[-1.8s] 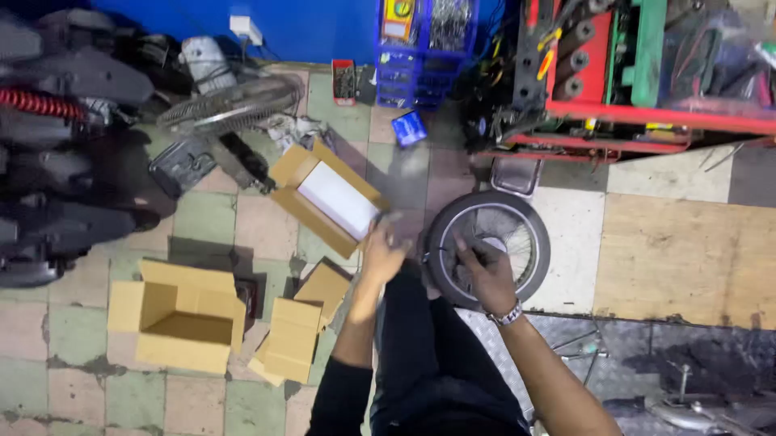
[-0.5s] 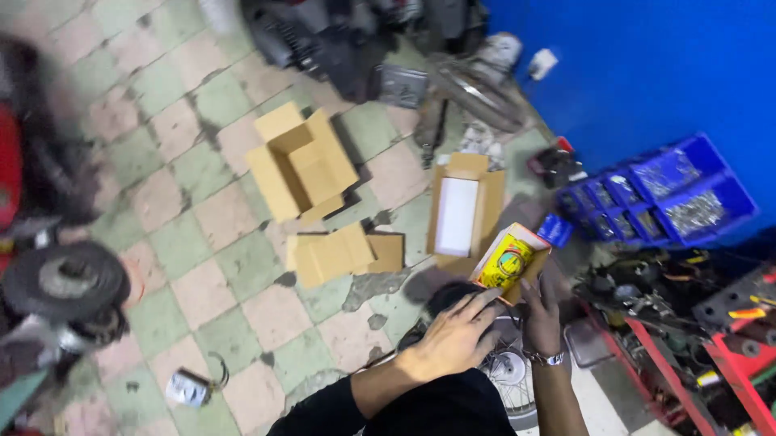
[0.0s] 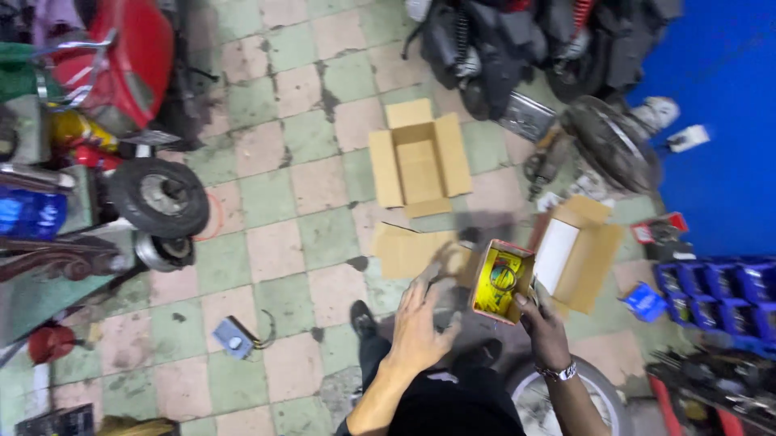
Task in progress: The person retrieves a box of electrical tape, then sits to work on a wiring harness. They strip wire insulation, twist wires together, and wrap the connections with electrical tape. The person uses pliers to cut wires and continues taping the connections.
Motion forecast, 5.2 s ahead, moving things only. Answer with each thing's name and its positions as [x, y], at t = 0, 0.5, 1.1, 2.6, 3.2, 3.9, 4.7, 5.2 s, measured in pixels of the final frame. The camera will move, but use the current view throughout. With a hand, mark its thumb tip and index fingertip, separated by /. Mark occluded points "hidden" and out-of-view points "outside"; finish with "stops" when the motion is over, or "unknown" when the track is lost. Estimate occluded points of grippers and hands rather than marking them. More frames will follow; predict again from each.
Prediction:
small orange cardboard box of yellow tubing: [501, 282] [445, 228] [438, 245] [515, 233] [398, 207] [443, 196] [437, 285] [423, 229]
left hand: [457, 326]/[453, 277] [405, 261]/[394, 246] [413, 278]/[408, 266] [475, 241]/[478, 232] [384, 232]/[382, 220] [411, 217]/[414, 209] [444, 152]/[457, 131] [415, 231]/[419, 228]
right hand: [524, 303]/[530, 280] [465, 239]/[466, 225] [451, 252]/[454, 235] [517, 253]/[525, 243] [411, 225]/[416, 201] [440, 224]/[453, 208] [427, 290]/[440, 291] [417, 245]/[435, 243]

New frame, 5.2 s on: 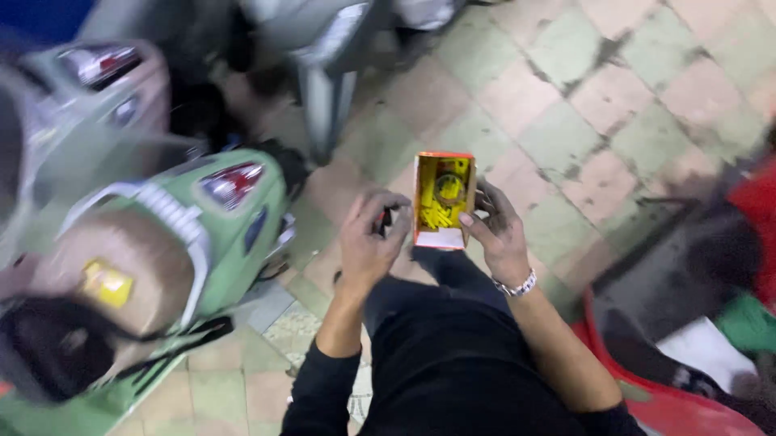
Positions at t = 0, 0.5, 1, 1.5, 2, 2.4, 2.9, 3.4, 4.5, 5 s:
small orange cardboard box of yellow tubing: [443, 200] [468, 219] [570, 288] [570, 379] [609, 414] [581, 418] [525, 422] [450, 240] [478, 176] [471, 170]
lighter with orange-red button: [386, 220] hidden hidden hidden hidden hidden hidden hidden hidden [488, 154]
short green wire: hidden hidden [584, 325] [575, 423] outside outside outside [475, 383] [581, 129] [547, 128]
red heat-shrink sleeve: hidden hidden hidden hidden hidden hidden hidden hidden [483, 171] [509, 139]
left hand: [416, 217]/[412, 209] [460, 206]/[462, 202] [572, 265]/[569, 269] [607, 371]/[603, 372] [637, 423]/[625, 418] [613, 400]/[606, 398] [518, 435]/[533, 432] [431, 241]/[435, 237] [483, 178]/[483, 172] [498, 134]/[504, 136]
right hand: [462, 221]/[478, 188] [462, 243]/[496, 209] [546, 295]/[597, 302] [565, 389]/[599, 411] [577, 404]/[605, 431] [573, 414]/outside outside [558, 406]/[519, 377] [572, 130]/[581, 132] [542, 131]/[548, 129]

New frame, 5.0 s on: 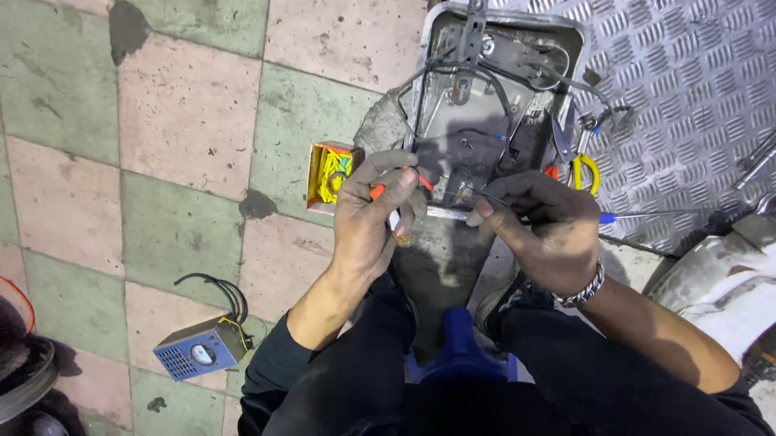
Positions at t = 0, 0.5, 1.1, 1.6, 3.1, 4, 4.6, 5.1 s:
lighter with orange-red button: [388, 206] [393, 210] [393, 207] [391, 202] [448, 228] [428, 169] [447, 210] [452, 221]
short green wire: [490, 197] [494, 198] [494, 196] [494, 180] [505, 232] [517, 208] [527, 202] [524, 217]
red heat-shrink sleeve: [423, 182] [429, 183] [433, 183] [448, 187] hidden [521, 236] hidden hidden
round black bulb socket with wire leads: [456, 190] [456, 190] [456, 190] [456, 190] [456, 190] [456, 190] [484, 210] [485, 226]
left hand: [408, 175]/[409, 158] [416, 177]/[416, 162] [422, 178]/[418, 164] [446, 188]/[433, 172] [483, 240]/[481, 236] [450, 167]/[444, 153] [486, 231]/[486, 184] [492, 240]/[496, 196]
right hand: [482, 203]/[489, 198] [488, 204]/[489, 203] [491, 200]/[491, 197] [500, 189]/[485, 185] [490, 243]/[476, 222] [516, 212]/[507, 214] [533, 204]/[525, 194] [515, 222]/[510, 211]

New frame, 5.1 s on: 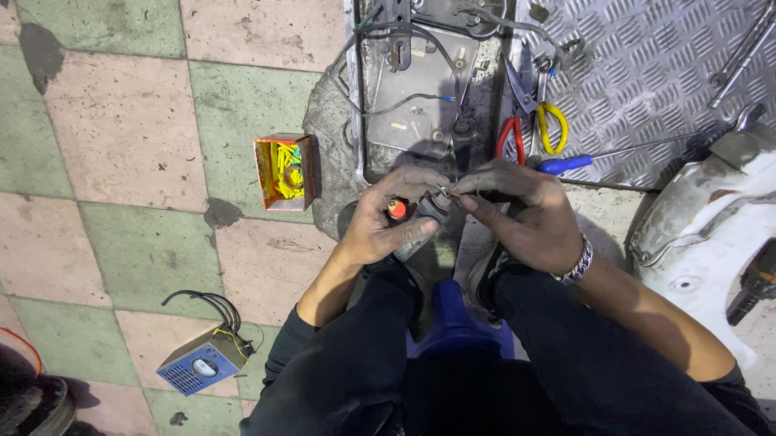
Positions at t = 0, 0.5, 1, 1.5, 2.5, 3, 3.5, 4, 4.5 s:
short green wire: [470, 193] [467, 197] [466, 201] [467, 205] [455, 199] [455, 199] [462, 201] [465, 216] hidden
round black bulb socket with wire leads: [432, 208] [428, 210] [427, 213] [430, 217] [430, 209] [431, 208] [440, 213] [437, 222] [440, 228]
left hand: [441, 223]/[439, 174] [434, 216]/[441, 177] [433, 216]/[441, 186] [437, 227]/[449, 199] [435, 205]/[433, 200] [435, 205]/[431, 200] [433, 219]/[434, 210] [447, 238]/[439, 208] [452, 225]/[439, 203]
right hand: [462, 200]/[455, 189] [462, 199]/[460, 196] [460, 202]/[455, 199] [456, 206]/[451, 200] [447, 196]/[443, 198] [448, 195]/[447, 196] [456, 187]/[452, 202] [454, 219]/[452, 221] [451, 222]/[443, 209]

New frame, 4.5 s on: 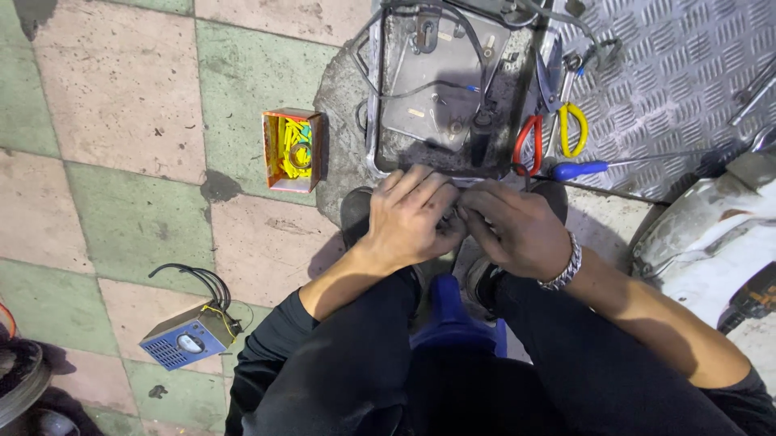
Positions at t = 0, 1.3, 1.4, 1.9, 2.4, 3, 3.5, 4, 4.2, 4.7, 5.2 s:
round black bulb socket with wire leads: [450, 222] [445, 135] [445, 135] [445, 135] [445, 135] [445, 135] [445, 135] [445, 135] [445, 135] [444, 175] [446, 178]
left hand: [465, 219]/[455, 195] [454, 219]/[452, 208] [451, 211]/[452, 205] [436, 183]/[446, 171] [439, 188]/[447, 169] [447, 194]/[454, 172] [449, 195]/[446, 170] [443, 188]/[442, 175] [453, 190]/[437, 175] [436, 193]/[432, 186] [433, 187]/[434, 179]
right hand: [466, 216]/[460, 203] [478, 221]/[465, 207] [475, 212]/[463, 200] [463, 191]/[463, 182] [464, 189]/[465, 180] [462, 189]/[469, 179] [466, 193]/[463, 182] [453, 193]/[452, 181] [454, 190]/[450, 178] [452, 195]/[446, 185] [450, 188]/[447, 158]

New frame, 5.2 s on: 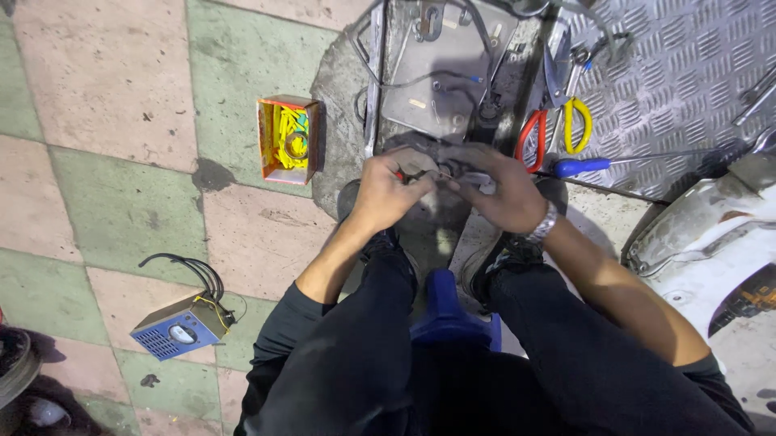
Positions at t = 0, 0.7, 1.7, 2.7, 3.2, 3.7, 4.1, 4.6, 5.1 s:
lighter with orange-red button: [400, 177] [484, 417] hidden hidden hidden hidden hidden hidden hidden
short green wire: hidden outside [572, 381] [571, 379] [571, 378] [564, 368] [566, 369] [568, 369] [565, 358]
round black bulb socket with wire leads: [449, 171] [743, 327] [484, 396] [481, 379] [486, 392] [475, 371] [470, 366] [474, 381] [467, 358]
left hand: [434, 180]/[435, 172] outside outside [416, 392]/[423, 362] [408, 428]/[452, 418] [409, 360]/[423, 336] [420, 383]/[424, 377] [445, 374]/[451, 348] [482, 406]/[471, 335]
right hand: [452, 181]/[450, 151] [765, 363]/outside [509, 409]/[471, 356] [488, 377]/[458, 345] [510, 387]/[480, 349] [493, 367]/[474, 334] [487, 346]/[454, 322] [481, 372]/[464, 334] [498, 353]/[500, 301]

